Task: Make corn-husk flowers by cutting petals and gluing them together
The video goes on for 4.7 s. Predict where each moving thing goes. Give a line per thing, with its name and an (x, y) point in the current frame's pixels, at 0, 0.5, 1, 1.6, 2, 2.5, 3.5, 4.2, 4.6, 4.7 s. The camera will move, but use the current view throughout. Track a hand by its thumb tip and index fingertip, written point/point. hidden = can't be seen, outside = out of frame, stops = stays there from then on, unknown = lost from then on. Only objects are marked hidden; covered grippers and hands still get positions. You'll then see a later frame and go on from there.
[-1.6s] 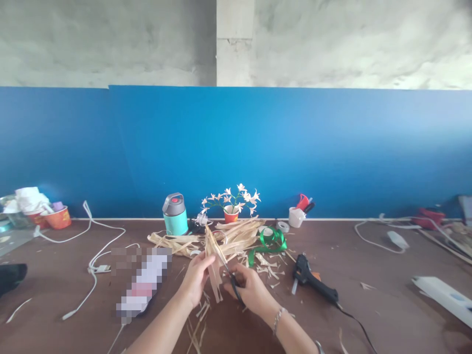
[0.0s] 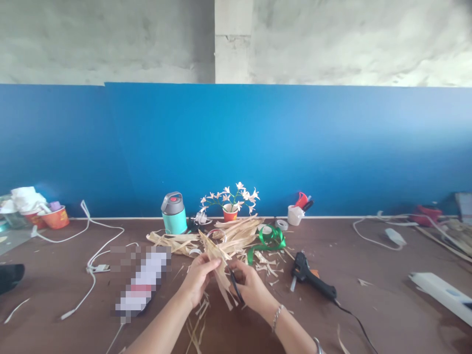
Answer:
bunch of tan corn-husk strips: (218, 265) (219, 267) (218, 265) (207, 261) (205, 262) (204, 261) (204, 264) (203, 265) (209, 263) (208, 261)
left hand: (222, 261)/(222, 257) (224, 261)/(225, 259) (222, 259)/(222, 257) (212, 254)/(210, 251) (211, 256)/(211, 253) (208, 255)/(210, 250) (212, 258)/(212, 249) (213, 259)/(213, 248) (215, 258)/(213, 255) (214, 254)/(212, 253)
right hand: (232, 290)/(226, 276) (232, 289)/(229, 276) (230, 288)/(226, 276) (224, 286)/(226, 281) (224, 288)/(226, 282) (223, 289)/(225, 284) (223, 291)/(226, 285) (223, 293)/(226, 288) (224, 287)/(227, 283) (225, 286)/(228, 282)

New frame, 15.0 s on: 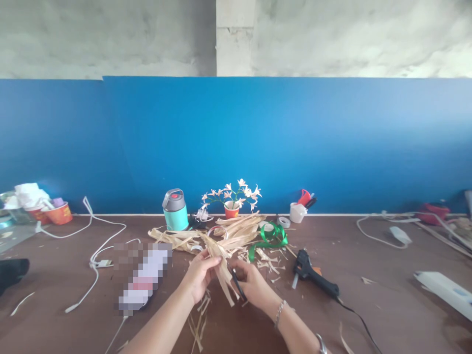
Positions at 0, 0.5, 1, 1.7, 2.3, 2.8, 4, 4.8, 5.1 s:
bunch of tan corn-husk strips: (220, 264) (220, 264) (220, 264) (222, 264) (223, 265) (220, 263) (209, 261) (213, 263) (214, 263)
left hand: (223, 260)/(221, 252) (224, 259)/(221, 253) (220, 256)/(219, 254) (222, 258)/(221, 255) (223, 259)/(222, 256) (221, 255)/(219, 254) (217, 252)/(214, 252) (220, 255)/(215, 251) (220, 257)/(218, 255)

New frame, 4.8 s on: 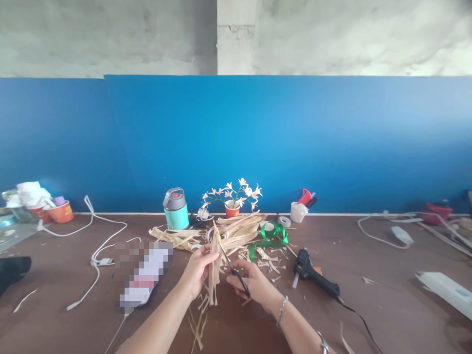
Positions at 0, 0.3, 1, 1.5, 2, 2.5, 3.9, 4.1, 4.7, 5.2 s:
bunch of tan corn-husk strips: (214, 262) (214, 262) (225, 254) (218, 258) stops
right hand: (225, 278)/(229, 274) (225, 278)/(229, 275) (229, 269)/(233, 266) (227, 275)/(231, 273) (228, 278)/(231, 277) (227, 277)/(231, 276) (227, 277)/(230, 276) (226, 278)/(230, 277) stops

